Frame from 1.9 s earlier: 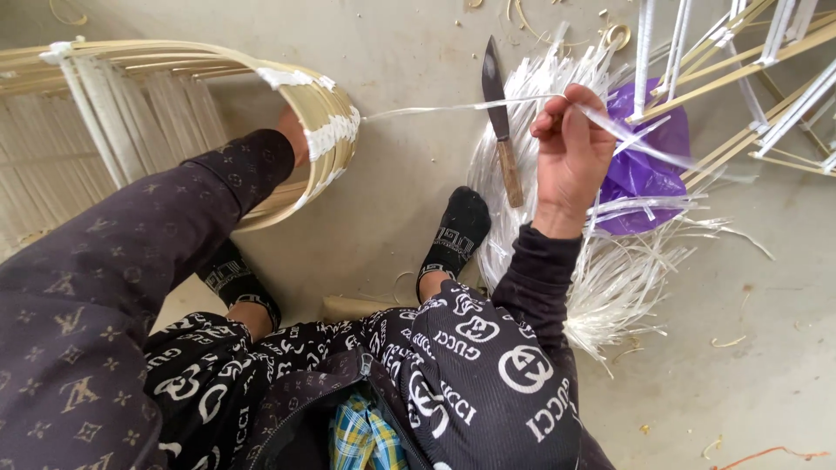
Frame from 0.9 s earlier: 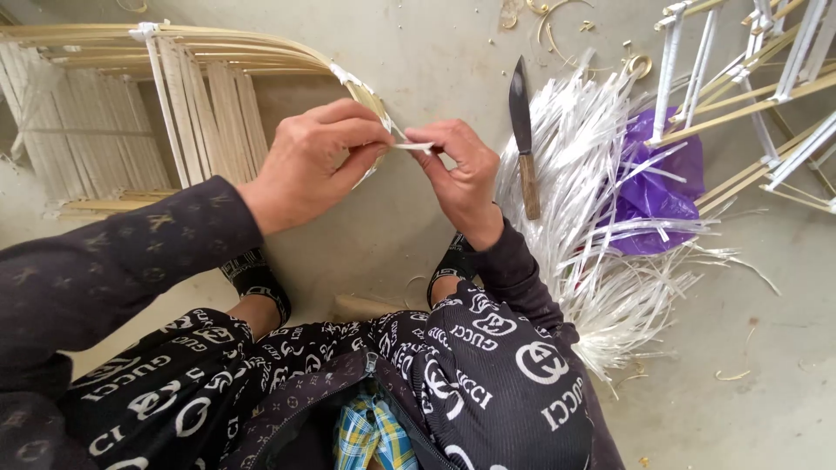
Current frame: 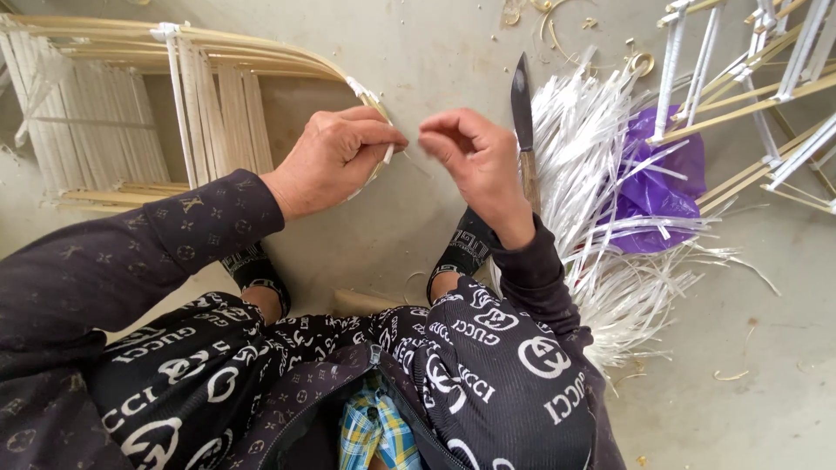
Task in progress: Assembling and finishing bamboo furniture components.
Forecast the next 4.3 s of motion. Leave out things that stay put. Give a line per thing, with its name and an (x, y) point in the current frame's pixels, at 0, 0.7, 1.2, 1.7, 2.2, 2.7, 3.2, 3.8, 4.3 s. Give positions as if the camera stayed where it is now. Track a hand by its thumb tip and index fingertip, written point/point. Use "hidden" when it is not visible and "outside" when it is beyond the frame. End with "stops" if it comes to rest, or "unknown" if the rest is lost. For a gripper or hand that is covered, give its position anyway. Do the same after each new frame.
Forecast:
tied stack of arched bamboo frames: (189, 117) (194, 113) (188, 112) (193, 111) (194, 112) (204, 120) (207, 125) (202, 117) (204, 125)
white plastic tying strip: (389, 151) (392, 136) (403, 139) (390, 140) (397, 142) (401, 166) (404, 165) (406, 153) (418, 156)
left hand: (386, 142)/(402, 142) (390, 160)/(404, 158) (380, 172)/(393, 166) (363, 167)/(375, 161) (374, 153)/(385, 157) (384, 157)/(369, 179) (380, 160)/(371, 177) (382, 149)/(373, 168) (416, 163)/(410, 176)
right hand: (426, 133)/(425, 124) (402, 151)/(399, 150) (415, 132)/(422, 145) (405, 144)/(407, 148) (431, 132)/(423, 141) (409, 171)/(414, 176) (412, 172)/(419, 178) (432, 157)/(431, 164) (421, 155)/(423, 153)

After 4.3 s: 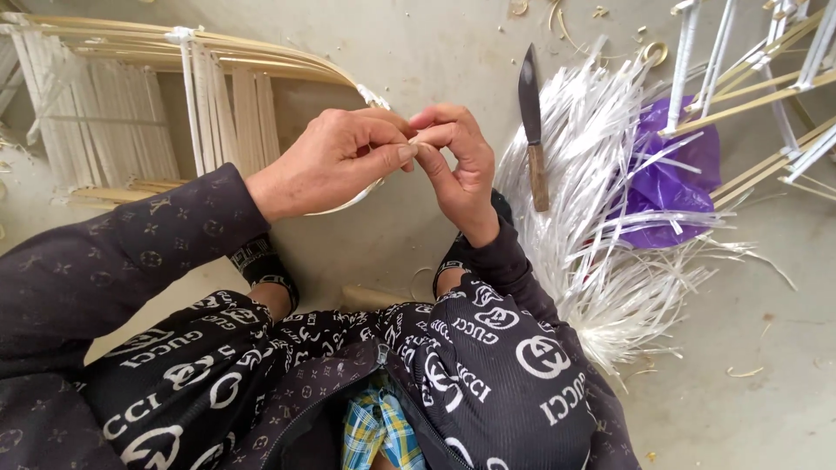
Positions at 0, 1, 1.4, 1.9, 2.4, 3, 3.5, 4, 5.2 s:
tied stack of arched bamboo frames: (199, 117) (200, 115) (198, 123) (194, 116) (201, 115) (198, 114) (207, 112) (337, 44) (367, 37)
white plastic tying strip: (411, 146) (421, 126) (411, 147) (395, 130) (399, 134) (401, 135) (402, 124) (461, 151) (410, 145)
left hand: (409, 153)/(404, 167) (392, 144)/(387, 139) (387, 142)/(386, 148) (385, 142)/(379, 143) (384, 146)/(385, 137) (392, 148)/(383, 143) (386, 188)/(373, 149) (393, 164)/(401, 169) (363, 140)/(361, 148)
right hand: (415, 146)/(417, 144) (416, 140)/(414, 138) (409, 145)/(407, 136) (405, 139)/(401, 135) (406, 149)/(396, 147) (413, 144)/(402, 135) (456, 110)/(456, 94) (506, 86)/(507, 61) (425, 126)/(429, 127)

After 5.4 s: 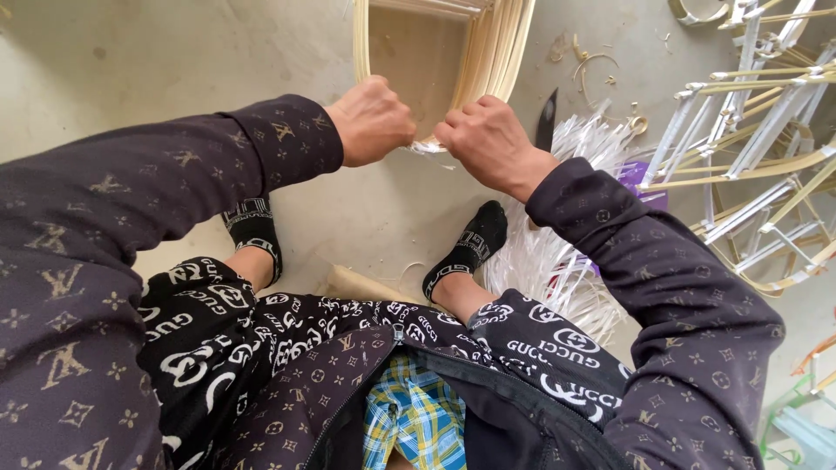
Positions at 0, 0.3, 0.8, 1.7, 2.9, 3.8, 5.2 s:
tied stack of arched bamboo frames: (441, 46) (433, 41) (439, 46) (439, 53) (447, 46) outside outside
white plastic tying strip: (431, 150) (418, 148) (422, 150) (429, 153) (427, 128) outside hidden
left hand: (380, 132)/(377, 140) (388, 131)/(380, 140) (384, 134)/(382, 142) (392, 140)/(395, 143) (384, 106)/(393, 111) (470, 28)/outside outside
right hand: (454, 137)/(457, 140) (438, 142)/(440, 142) (431, 140)/(444, 143) (452, 146)/(459, 135) (460, 116)/(466, 113) (488, 86)/outside outside

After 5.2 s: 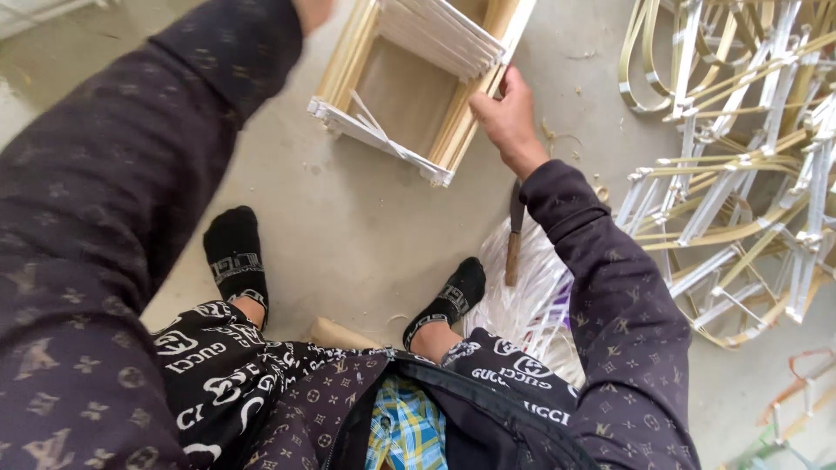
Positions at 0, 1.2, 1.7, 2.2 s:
tied stack of arched bamboo frames: (425, 59) (409, 85) (407, 87) (386, 162)
left hand: outside/(367, 10) (308, 85)/(335, 108) (321, 116)/(340, 138) (313, 64)/(331, 79)
right hand: (477, 96)/(482, 69) (458, 176)/(430, 180) (450, 184)/(417, 192) (486, 125)/(450, 124)

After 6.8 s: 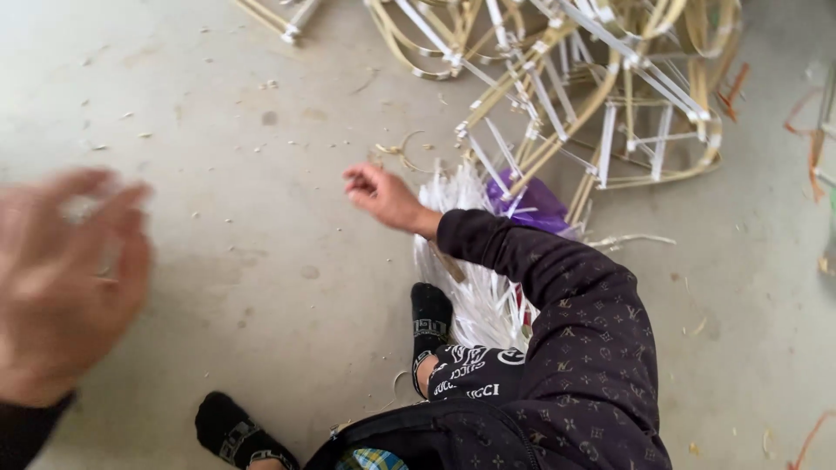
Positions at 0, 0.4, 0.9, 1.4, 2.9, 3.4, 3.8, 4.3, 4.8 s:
small bunch of arched bamboo frames: (536, 72) (522, 64) (507, 37) (205, 125) (228, 270) (237, 273) (251, 266) (257, 252) (257, 252)
right hand: (354, 193)/(350, 174) (483, 84)/(483, 103) (464, 64)/(462, 74) (297, 233)/(274, 223) (298, 221)/(284, 183) (303, 223)/(290, 190) (313, 223)/(311, 193) (330, 155)/(334, 100) (554, 34)/outside

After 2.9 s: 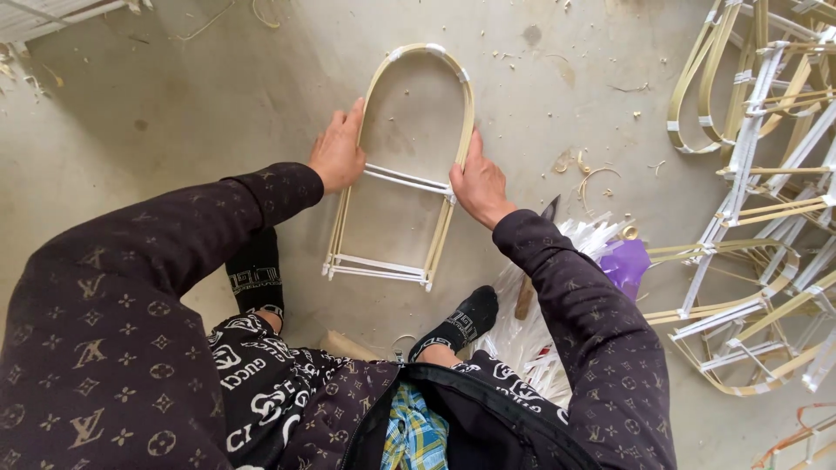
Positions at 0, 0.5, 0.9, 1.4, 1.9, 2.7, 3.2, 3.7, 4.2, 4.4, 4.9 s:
small bunch of arched bamboo frames: (405, 180) (404, 186) (416, 188) (469, 213) stops
small bunch of arched bamboo frames: hidden hidden hidden outside outside (704, 101) (725, 142) outside outside (613, 400) (540, 282)
left hand: (354, 149)/(358, 97) (351, 151)/(355, 103) (357, 144)/(370, 109) (364, 145)/(345, 89) (343, 123)/(328, 79) (580, 22)/(585, 34) outside outside (580, 270)/(602, 228) (548, 231)/(562, 223) (484, 210)/(495, 182)
right hand: (458, 165)/(480, 122) (456, 167)/(475, 129) (456, 168)/(479, 142) (555, 151)/(615, 112) (810, 235)/outside (543, 227)/(557, 216) (573, 280)/(607, 283) outside (816, 260)/outside (727, 190)/(753, 168) (663, 182)/(739, 123)

